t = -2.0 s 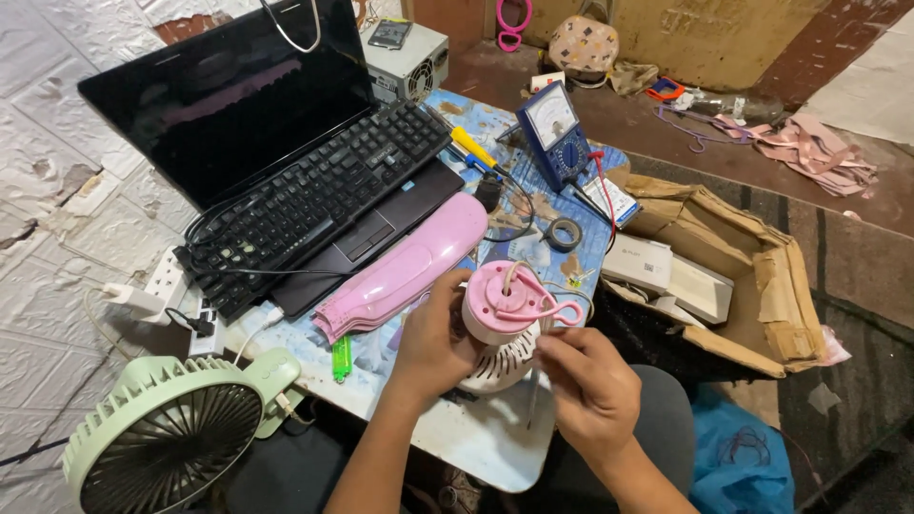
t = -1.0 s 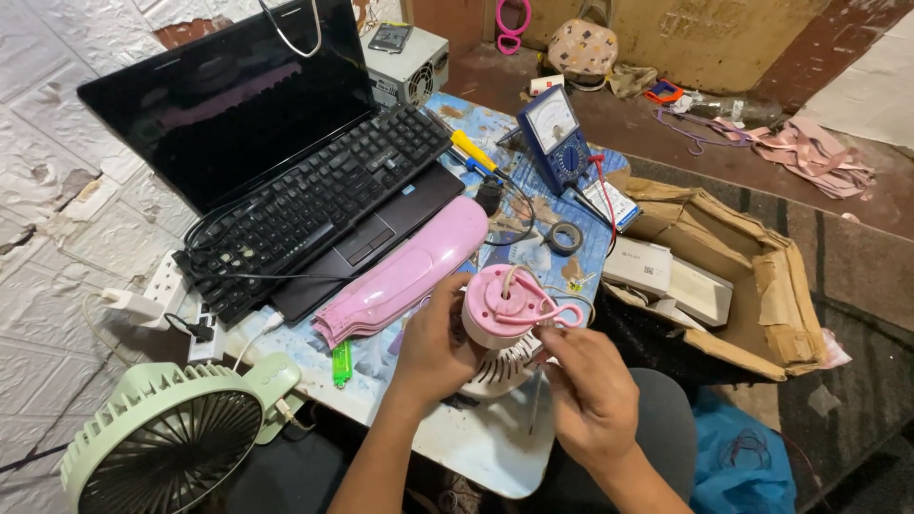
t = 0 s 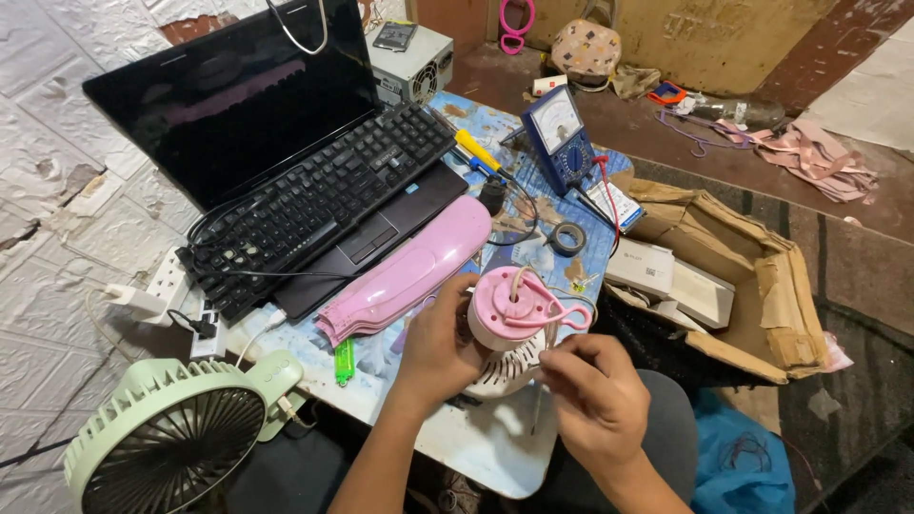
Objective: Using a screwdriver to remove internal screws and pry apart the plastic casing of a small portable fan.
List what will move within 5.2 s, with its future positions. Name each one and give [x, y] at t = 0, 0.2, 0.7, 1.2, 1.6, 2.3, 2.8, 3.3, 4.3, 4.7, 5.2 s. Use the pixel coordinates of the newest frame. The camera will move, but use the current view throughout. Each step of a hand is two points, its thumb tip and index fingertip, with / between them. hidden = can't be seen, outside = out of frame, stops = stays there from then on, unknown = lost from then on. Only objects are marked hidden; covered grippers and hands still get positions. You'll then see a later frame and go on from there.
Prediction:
small red-handled screwdriver: hidden hidden [560, 330] [577, 349] hidden hidden hidden hidden hidden hidden hidden
left hand: [500, 339]/[487, 285] [489, 342]/[506, 276] [484, 337]/[502, 282] [495, 337]/[499, 280] stops
right hand: [557, 372]/[544, 355] [540, 374]/[551, 338] [568, 346]/[574, 313] [593, 362]/[600, 332] [552, 379]/[545, 356] [511, 403]/[513, 378] [547, 386]/[533, 359] [515, 397]/[518, 380] [519, 382]/[519, 364] [545, 384]/[520, 361] [520, 385]/[516, 372]

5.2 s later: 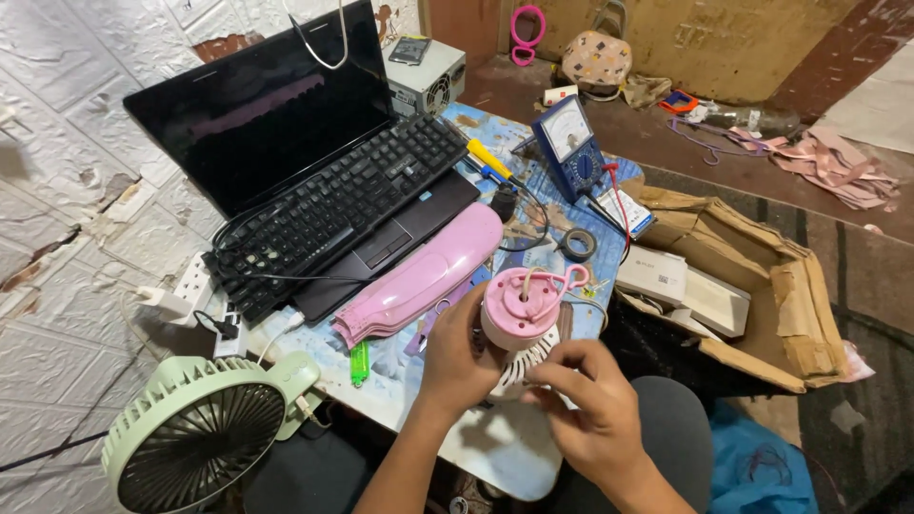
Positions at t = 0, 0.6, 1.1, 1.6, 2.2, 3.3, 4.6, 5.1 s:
right hand: [532, 386]/[528, 373] [528, 391]/[533, 374] [549, 383]/[525, 358] [527, 390]/[517, 374] [527, 390]/[527, 363] [550, 381]/[533, 351] [548, 378]/[538, 355] [602, 341]/[605, 318]

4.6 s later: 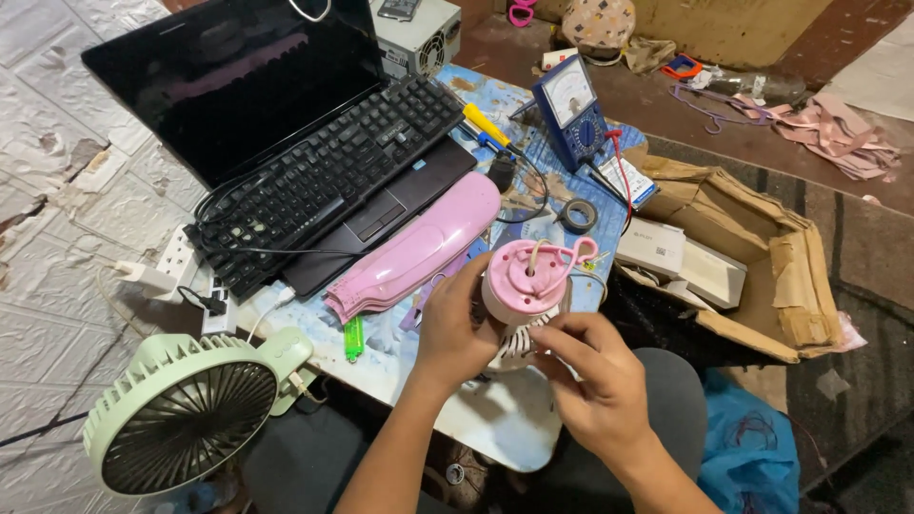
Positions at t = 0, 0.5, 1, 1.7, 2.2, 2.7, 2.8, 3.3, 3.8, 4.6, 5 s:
small red-handled screwdriver: hidden [594, 320] [546, 318] hidden hidden [628, 333] [606, 337] [542, 350] hidden hidden hidden
left hand: [504, 308]/[501, 258] [515, 310]/[499, 252] [509, 366]/[477, 262] [509, 374]/[426, 260] [512, 374]/[462, 264] [521, 373]/[463, 273] [527, 379]/[462, 274] [528, 371]/[475, 285] [532, 363]/[474, 286] [534, 374]/[475, 282] [527, 367]/[471, 287]
right hand: [545, 352]/[536, 330] [602, 314]/[606, 291] [477, 324]/[542, 255] [532, 300]/[556, 251] [517, 303]/[531, 241] [622, 337]/[631, 317] [593, 343]/[600, 326] [555, 357]/[561, 346] [531, 353]/[527, 332] [504, 375]/[514, 341] [534, 356]/[518, 338]

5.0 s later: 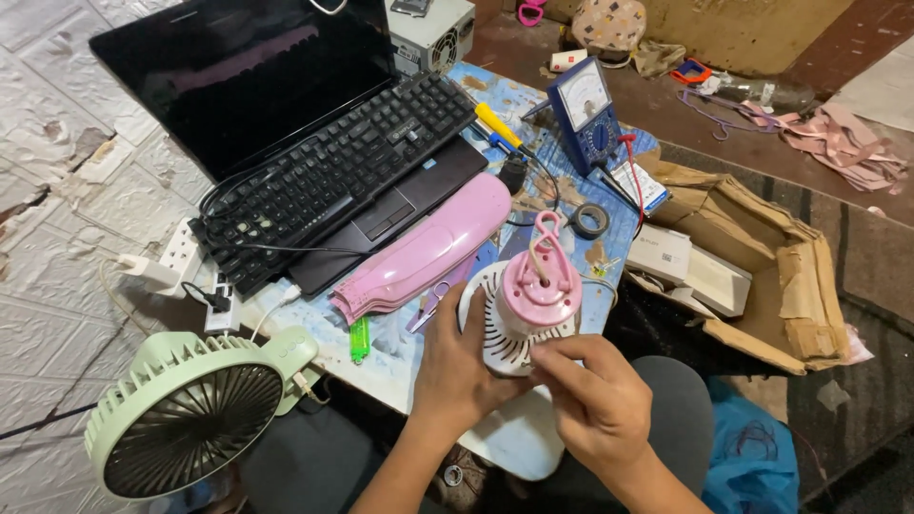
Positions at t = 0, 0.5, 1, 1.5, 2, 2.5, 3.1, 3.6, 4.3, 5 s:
pink and white fan motor housing: [527, 306] [527, 304] [526, 300] [528, 294] [535, 284] [518, 269] [537, 278] [538, 276] [529, 289] [529, 297]
small red-handled screwdriver: hidden hidden hidden [559, 349] [584, 334] [645, 244] [598, 226] [592, 231] [557, 216] hidden
left hand: [538, 375]/[483, 291] [544, 376]/[483, 289] [540, 377]/[481, 288] [541, 377]/[481, 283] [546, 370]/[488, 272] [533, 364]/[490, 262] [522, 382]/[508, 268] [529, 382]/[514, 267] [499, 360]/[505, 301] [484, 289]/[488, 330]
right hand: [550, 366]/[536, 348] [534, 369]/[537, 356] [537, 374]/[543, 344] [552, 370]/[553, 332] [590, 339]/[595, 316] [621, 249]/[628, 213] [557, 272]/[542, 175] [540, 262]/[538, 192] [521, 226]/[518, 214] [534, 265]/[541, 279]

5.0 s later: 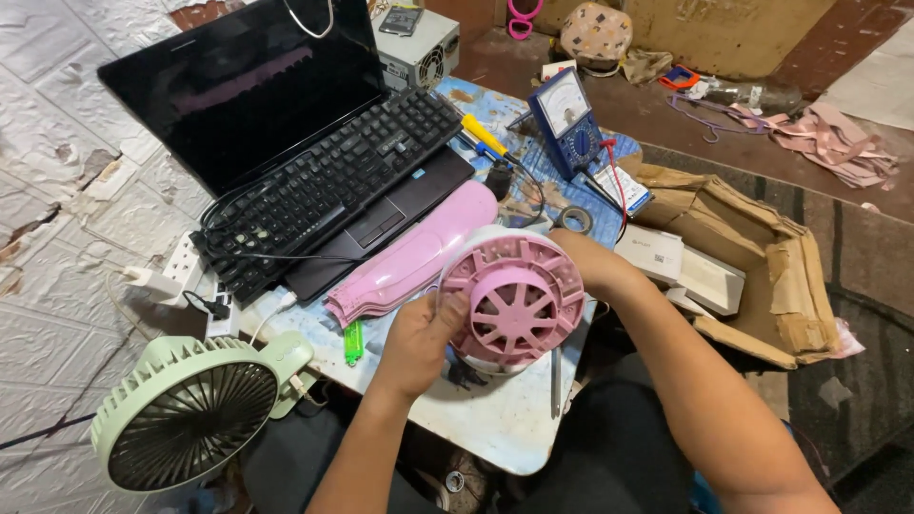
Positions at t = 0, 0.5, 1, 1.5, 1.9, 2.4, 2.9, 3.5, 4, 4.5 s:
pink and white fan motor housing: [511, 296] [503, 284] [501, 267] [500, 244] [503, 240] [496, 234] [500, 232] [500, 233] [502, 234] [510, 256]
small red-handled screwdriver: hidden hidden hidden [585, 235] [621, 210] [678, 171] [643, 202] [634, 212] [660, 268] [687, 226]
left hand: [463, 287]/[469, 326] [444, 268]/[453, 312] [428, 259]/[447, 307] [451, 273]/[462, 256] [452, 264]/[467, 234] [445, 262]/[463, 234] [448, 260]/[466, 238] [450, 262]/[469, 233] [450, 263]/[470, 229] [454, 291]/[474, 239]
right hand: [517, 265]/[526, 279] [560, 229]/[544, 231] [571, 258]/[547, 242] [558, 242]/[537, 212] [568, 239]/[544, 213] [675, 181]/[675, 154] [636, 198]/[644, 182] [629, 211]/[637, 191] [676, 278]/[693, 250] [679, 223]/[702, 205]

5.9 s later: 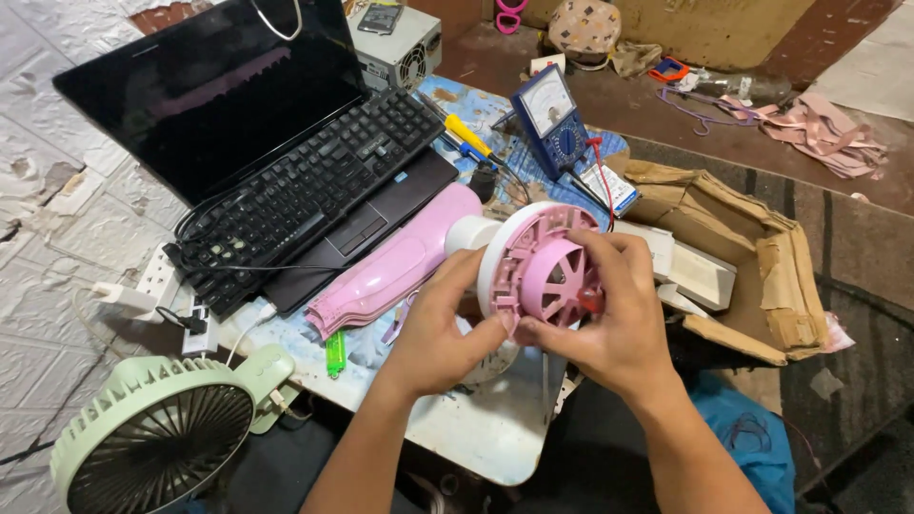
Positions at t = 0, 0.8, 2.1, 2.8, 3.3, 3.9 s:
pink and white fan motor housing: [526, 268] [527, 275] [518, 268] [498, 238] stops
small red-handled screwdriver: [590, 301] [591, 304] [552, 312] [653, 230] [547, 261] [544, 268]
left hand: [508, 315]/[517, 250] [504, 290]/[504, 273] [467, 304]/[455, 237] [514, 308]/[424, 208] [522, 303]/[431, 208] [523, 301]/[432, 208]
right hand: [521, 330]/[572, 236] [519, 320]/[563, 238] [493, 310]/[553, 243] [681, 214]/[625, 204] [539, 268]/[520, 263] [537, 271]/[519, 271]

